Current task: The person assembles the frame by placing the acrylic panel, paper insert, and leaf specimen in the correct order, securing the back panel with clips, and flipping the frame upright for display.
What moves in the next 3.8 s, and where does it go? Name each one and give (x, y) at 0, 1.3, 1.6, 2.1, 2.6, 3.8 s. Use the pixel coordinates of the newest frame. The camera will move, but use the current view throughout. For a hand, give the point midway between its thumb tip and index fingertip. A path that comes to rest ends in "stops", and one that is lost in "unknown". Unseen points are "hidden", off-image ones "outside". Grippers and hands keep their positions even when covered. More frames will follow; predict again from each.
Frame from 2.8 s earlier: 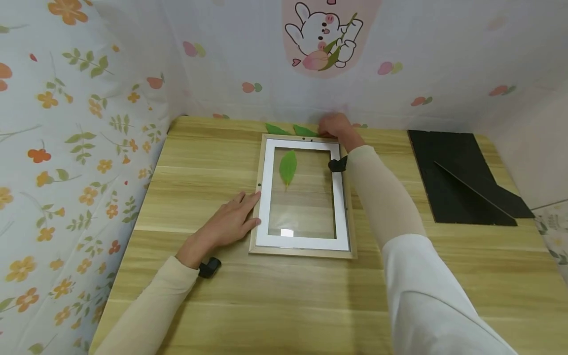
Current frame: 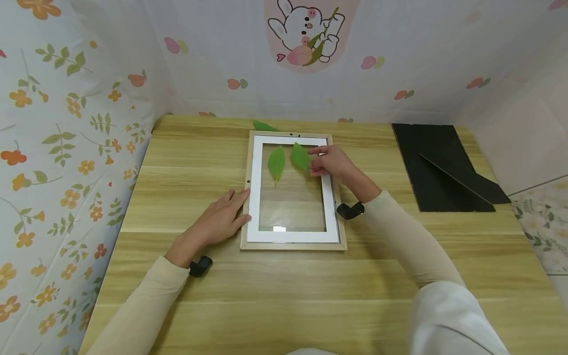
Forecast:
right hand: (311, 158) (314, 158) (310, 143) (292, 123) (290, 116) (281, 124)

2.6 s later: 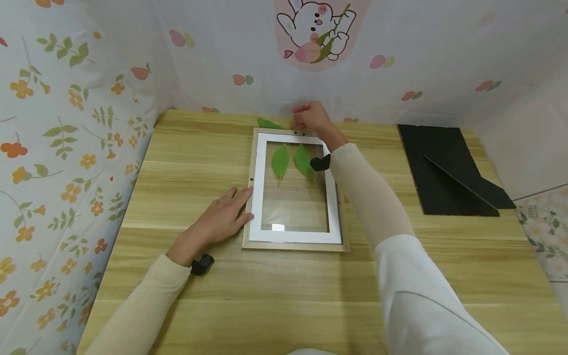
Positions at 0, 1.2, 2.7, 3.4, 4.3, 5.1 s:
green leaf: (268, 123) (269, 124) (290, 135) (298, 164) (296, 185) (295, 187)
right hand: (296, 114) (286, 122) (302, 145) (308, 175) (307, 192) (307, 196)

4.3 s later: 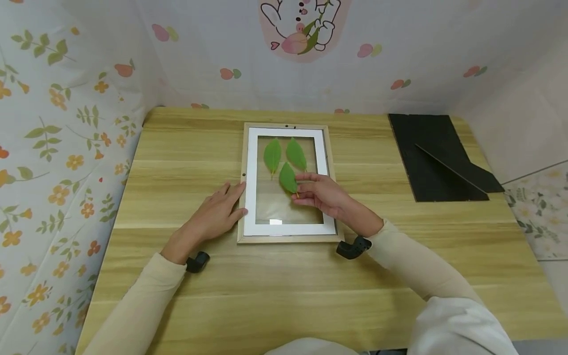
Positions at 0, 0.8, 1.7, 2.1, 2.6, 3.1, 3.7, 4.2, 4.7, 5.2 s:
right hand: (299, 185) (299, 189) (305, 194) (319, 181) (353, 152) (392, 153) (432, 172) (463, 186) (484, 194) (496, 198)

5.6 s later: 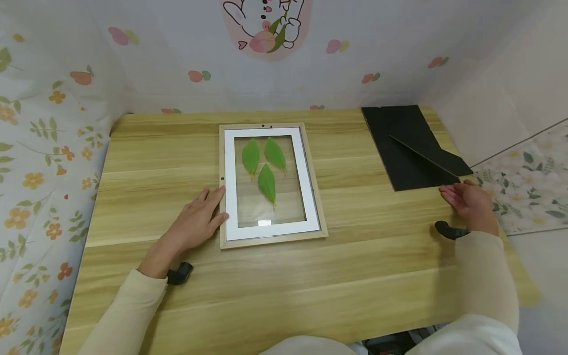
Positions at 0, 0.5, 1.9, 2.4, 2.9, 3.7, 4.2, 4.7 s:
black back panel with stand: (409, 146) (411, 146) (406, 148) (401, 152) (394, 155) (362, 141) (327, 144) (303, 152)
right hand: (467, 180) (457, 178) (460, 179) (446, 184) (437, 184) (406, 175) (376, 177) (356, 183)

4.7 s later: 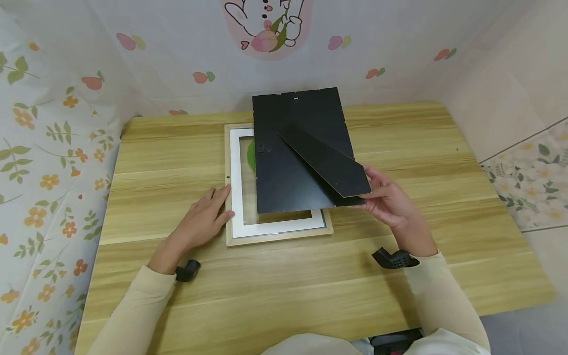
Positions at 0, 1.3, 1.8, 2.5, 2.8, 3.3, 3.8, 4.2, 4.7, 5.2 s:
black back panel with stand: (304, 149) (274, 171) (274, 172) (273, 172) (273, 172) (273, 173) stops
right hand: (359, 180) (325, 194) (323, 197) (321, 197) (320, 197) (321, 195) (322, 190) (326, 186) (327, 186) (330, 182)

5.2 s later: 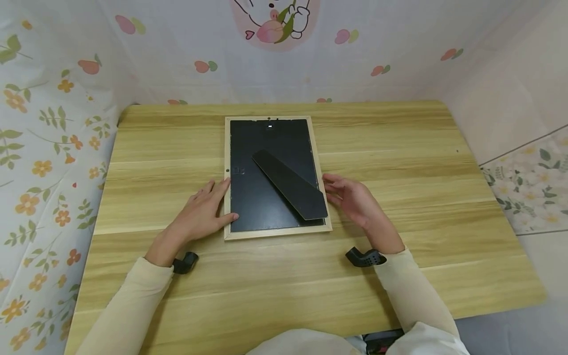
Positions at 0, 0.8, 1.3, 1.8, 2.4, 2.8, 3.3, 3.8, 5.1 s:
right hand: (332, 180) (328, 170) (331, 149) (323, 151) (313, 159) stops

